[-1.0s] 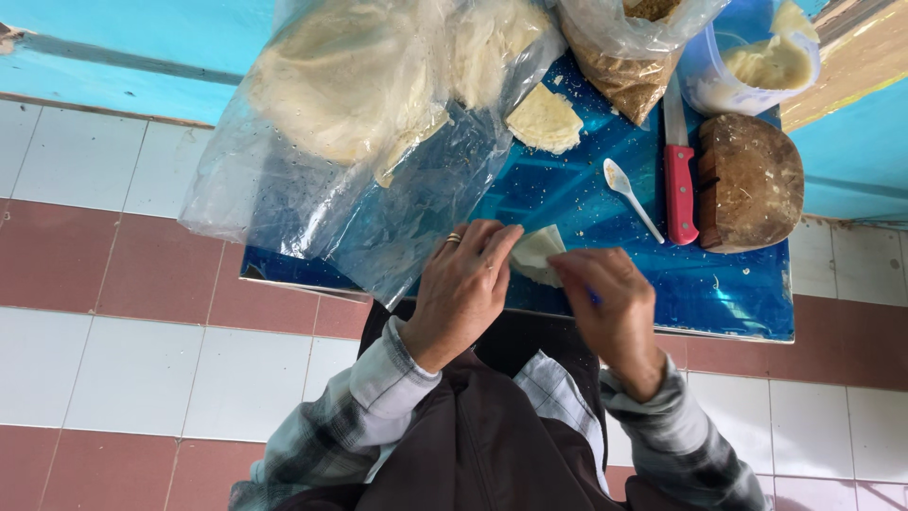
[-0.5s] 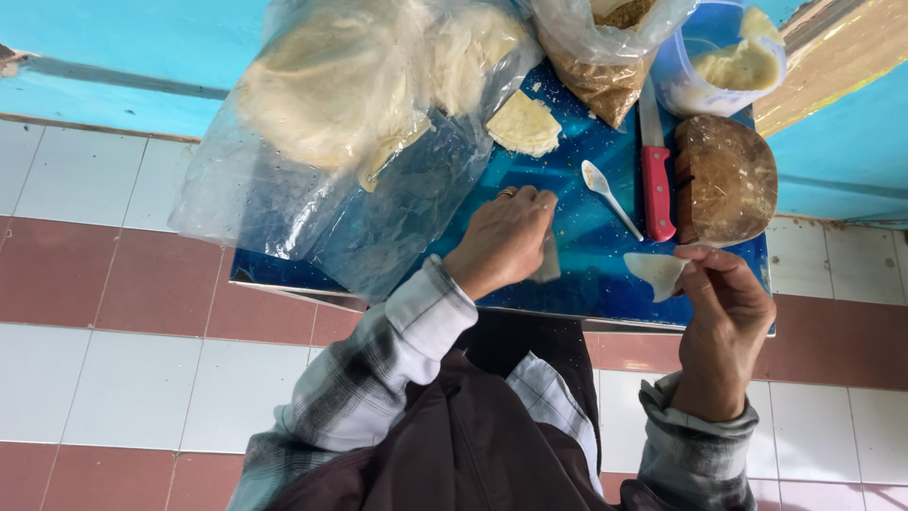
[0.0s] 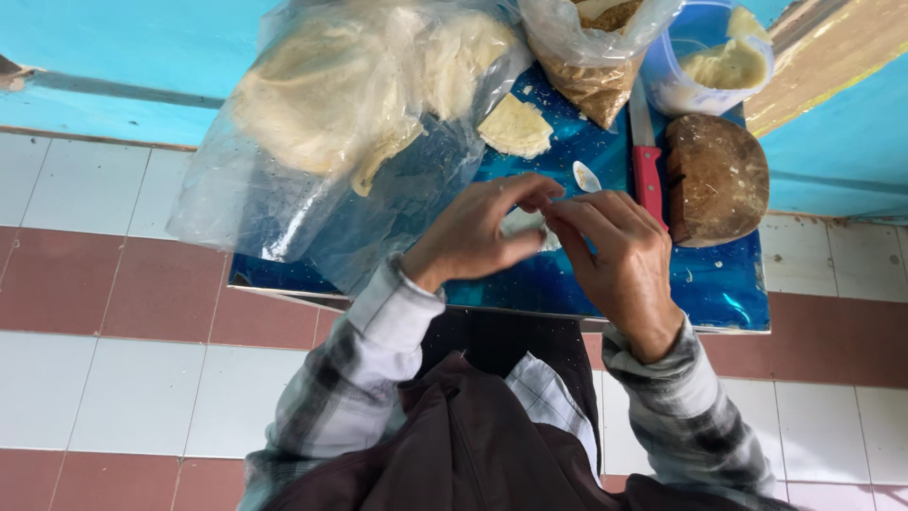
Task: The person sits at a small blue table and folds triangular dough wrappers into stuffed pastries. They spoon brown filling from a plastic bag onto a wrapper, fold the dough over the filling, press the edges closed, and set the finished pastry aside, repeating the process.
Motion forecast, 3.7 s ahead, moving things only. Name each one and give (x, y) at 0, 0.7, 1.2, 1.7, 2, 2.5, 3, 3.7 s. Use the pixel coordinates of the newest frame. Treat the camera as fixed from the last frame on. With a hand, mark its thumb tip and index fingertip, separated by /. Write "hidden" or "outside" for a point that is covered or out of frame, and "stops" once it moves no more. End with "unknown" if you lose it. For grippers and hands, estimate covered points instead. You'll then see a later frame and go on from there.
thin triangular dough wrapper: (525, 224) (527, 239) (529, 243) (521, 291) (534, 304) (557, 296) (548, 307) (532, 221)
thin triangular dough wrapper: (540, 249) (539, 228) stops
left hand: (538, 227)/(547, 190) (513, 270)/(524, 261) (514, 275)/(524, 269) (526, 268)/(524, 262) (529, 292)/(538, 268) (541, 314)/(539, 269) (520, 293)/(546, 291) (512, 243)/(521, 234)
right hand: (557, 223)/(559, 209) (557, 276)/(543, 258) (551, 276)/(554, 258) (546, 286)/(533, 274) (567, 290)/(551, 283) (566, 316)/(554, 287) (580, 304)/(584, 266) (562, 241)/(562, 230)

